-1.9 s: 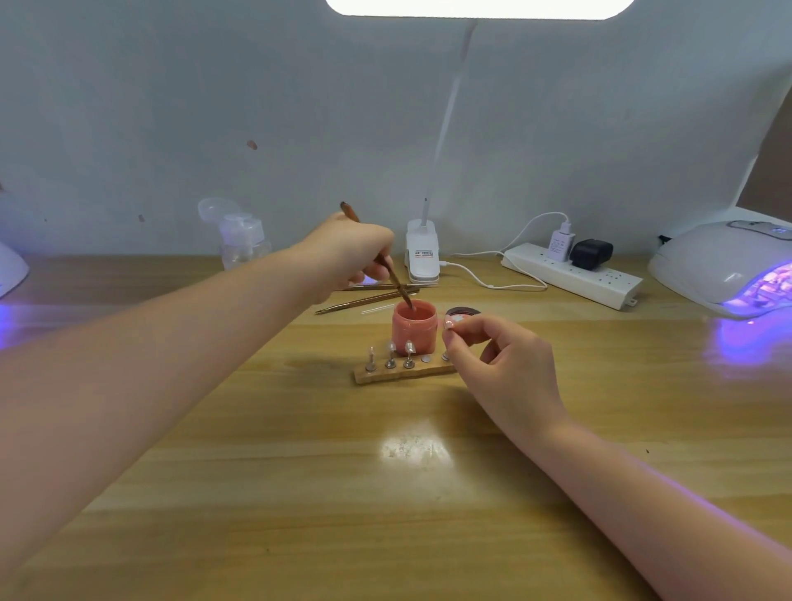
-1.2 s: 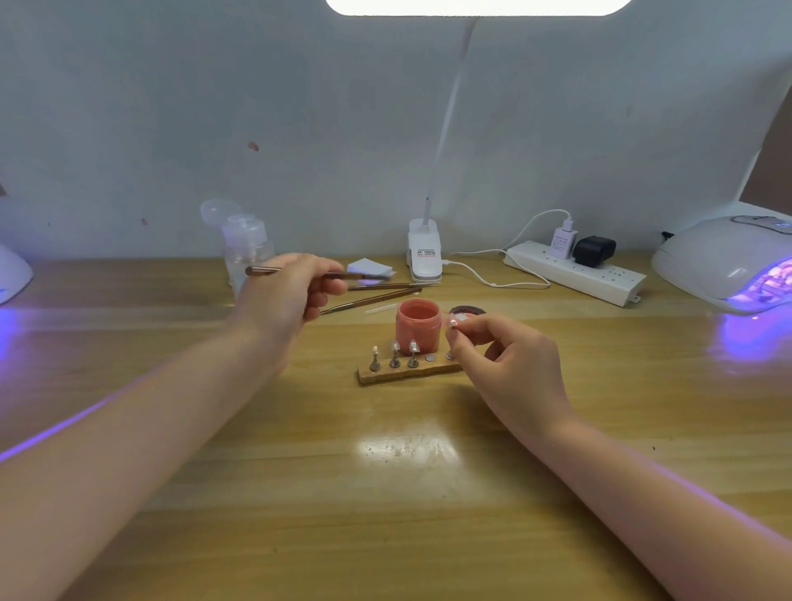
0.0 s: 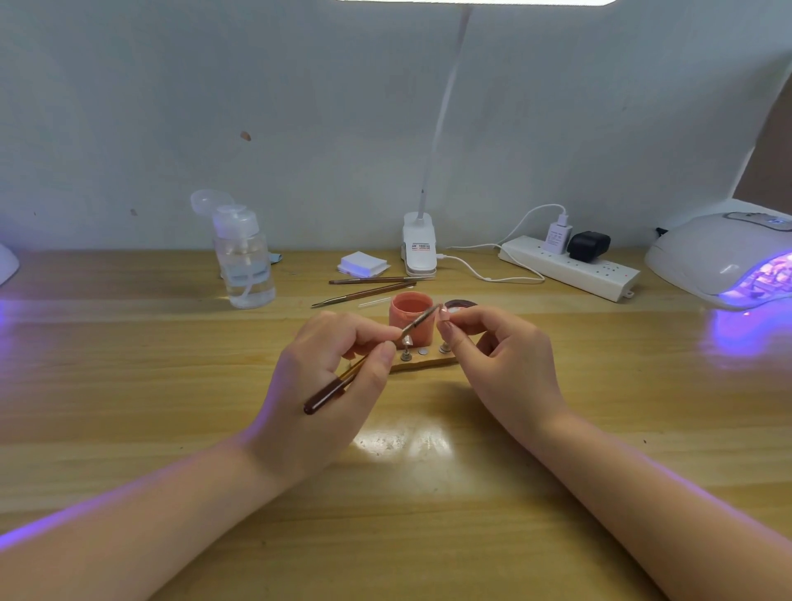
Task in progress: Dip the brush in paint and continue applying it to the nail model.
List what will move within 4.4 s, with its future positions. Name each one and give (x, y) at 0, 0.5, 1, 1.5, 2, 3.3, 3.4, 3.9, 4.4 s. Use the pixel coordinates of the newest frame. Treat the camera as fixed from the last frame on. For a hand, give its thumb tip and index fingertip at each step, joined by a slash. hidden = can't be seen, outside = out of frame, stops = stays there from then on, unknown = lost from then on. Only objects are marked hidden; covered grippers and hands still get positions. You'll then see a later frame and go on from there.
brown-handled nail brush: (372, 358) (370, 355) (368, 357) (362, 350) (402, 258) (371, 362) stops
left hand: (392, 344)/(405, 333) (387, 342)/(403, 332) (387, 344)/(406, 335) (379, 331)/(398, 333) (408, 255)/(411, 269) (387, 346)/(399, 343) (388, 347)/(401, 347) (387, 349)/(407, 347) (391, 346)/(406, 342)

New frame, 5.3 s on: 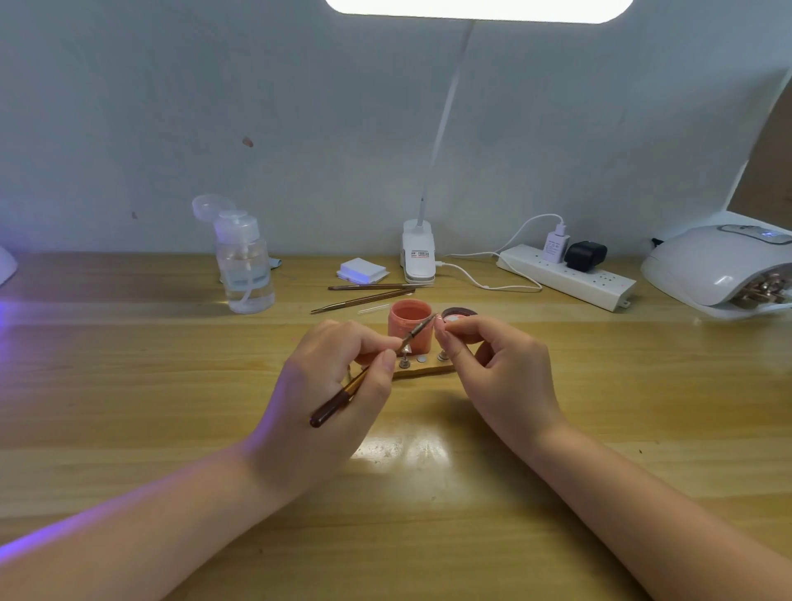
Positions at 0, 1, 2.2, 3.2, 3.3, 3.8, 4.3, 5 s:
brown-handled nail brush: (375, 367) (372, 366) (368, 368) (369, 264) (382, 259) (369, 264) (330, 286) (370, 360)
left hand: (390, 351)/(406, 345) (389, 348)/(408, 341) (385, 352)/(402, 346) (376, 253)/(386, 275) (387, 247)/(394, 265) (372, 259)/(385, 272) (346, 266)/(360, 271) (390, 353)/(406, 337)

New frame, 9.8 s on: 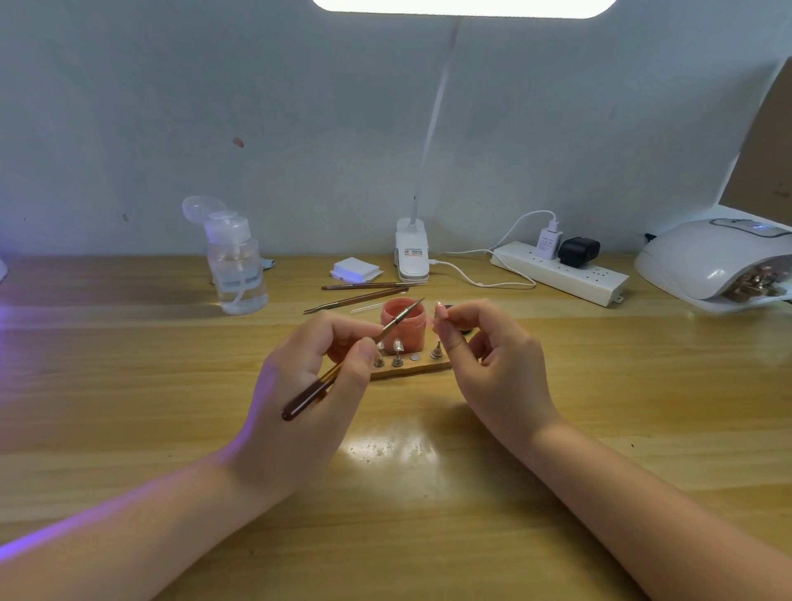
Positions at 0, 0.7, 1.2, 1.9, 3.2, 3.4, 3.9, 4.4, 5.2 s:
brown-handled nail brush: (354, 358) (360, 363) (362, 363) (363, 361) (321, 335) (319, 336) (323, 339) (318, 334) (329, 333)
pink nail tip on metal peg: (441, 311) (443, 311) (441, 309) (441, 311) (425, 332) (416, 343) stops
left hand: (372, 341)/(388, 330) (377, 350)/(395, 337) (380, 350)/(398, 336) (377, 346)/(396, 337) (324, 322)/(343, 317) (319, 321)/(339, 316) (327, 323)/(347, 319) (318, 321)/(337, 316) (325, 313)/(347, 316)
right hand: (436, 326)/(435, 318) (442, 322)/(440, 314) (440, 322)/(441, 318) (439, 324)/(439, 317) (424, 336)/(419, 335) (416, 345)/(417, 357) (408, 347)/(414, 358) (413, 347)/(425, 365) (399, 354)/(406, 366)

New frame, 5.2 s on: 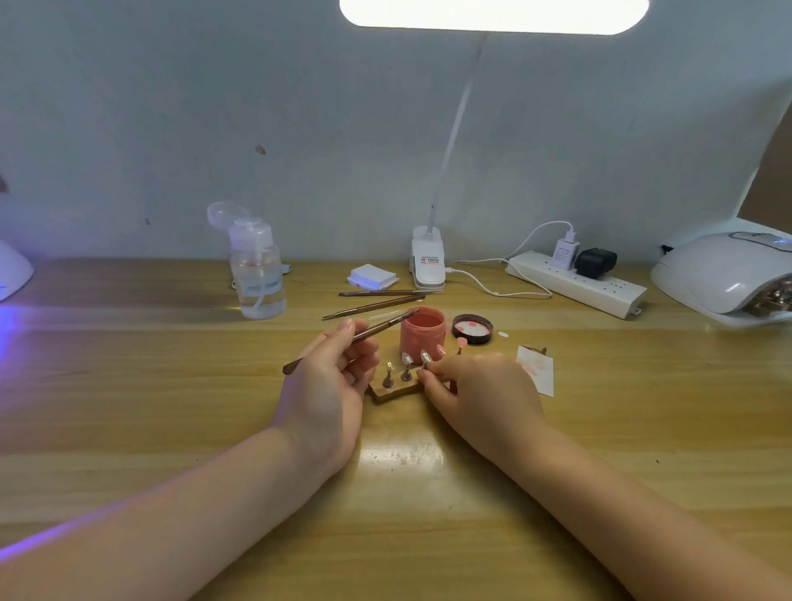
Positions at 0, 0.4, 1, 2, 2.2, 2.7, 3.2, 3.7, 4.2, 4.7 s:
brown-handled nail brush: (351, 341) (349, 347) (341, 344) (382, 278) (403, 269) (408, 275) (367, 273) (408, 283) (358, 259) (332, 266)
clear nail tip on metal peg: (424, 363) (420, 366) (474, 349) (449, 361) (433, 368) (433, 366) (430, 360) (431, 358) (435, 350) (443, 340)
wooden nail tip holder: (417, 382) (417, 382) (426, 377) (444, 375) stops
left hand: (348, 321)/(370, 324) (346, 325)/(368, 326) (337, 322)/(356, 323) (395, 271)/(400, 290) (414, 266)/(412, 275) (415, 272)/(415, 278) (366, 270)/(378, 281) (421, 286)/(415, 294) (365, 259)/(370, 266) (328, 242)/(349, 259)
right hand: (420, 362)/(425, 375) (418, 362)/(421, 375) (469, 353)/(470, 359) (446, 367)/(448, 366) (431, 374)/(431, 375) (432, 374)/(434, 378) (434, 369)/(430, 362) (433, 366)/(431, 361) (436, 361)/(434, 354) (442, 352)/(440, 347)

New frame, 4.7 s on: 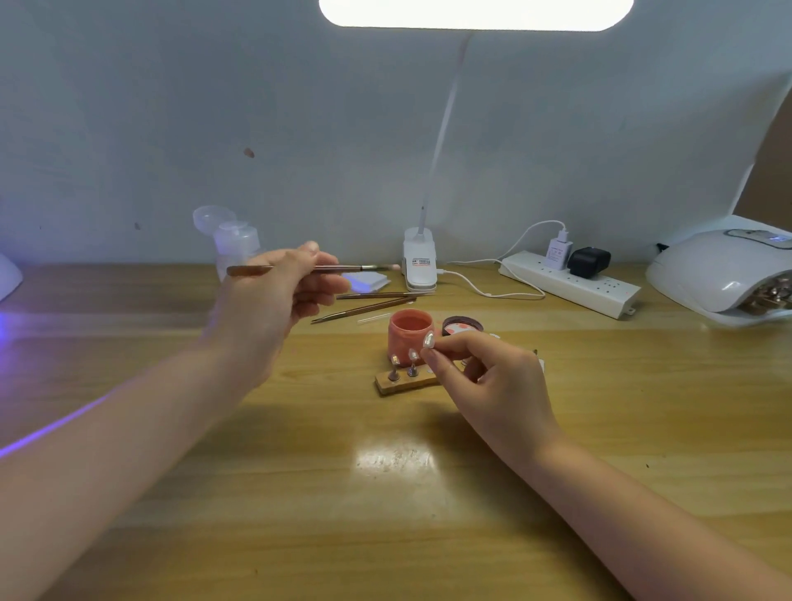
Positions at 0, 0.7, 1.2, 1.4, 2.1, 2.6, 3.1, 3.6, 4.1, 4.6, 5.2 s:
brown-handled nail brush: (314, 269) (363, 381) (361, 379) (365, 380) (365, 373) (365, 374) (359, 383) (358, 386) (359, 389) (357, 389) (363, 380)
clear nail tip on metal peg: (428, 343) (438, 333) stops
left hand: (310, 245)/(332, 262) (382, 369)/(398, 355) (378, 366)/(395, 355) (385, 368)/(402, 354) (388, 362)/(401, 349) (383, 365)/(400, 354) (375, 366)/(392, 362) (374, 369)/(393, 365) (377, 373)/(399, 368) (375, 371)/(397, 364) (376, 364)/(394, 354)
right hand: (428, 356)/(426, 350) (441, 346)/(435, 336) stops

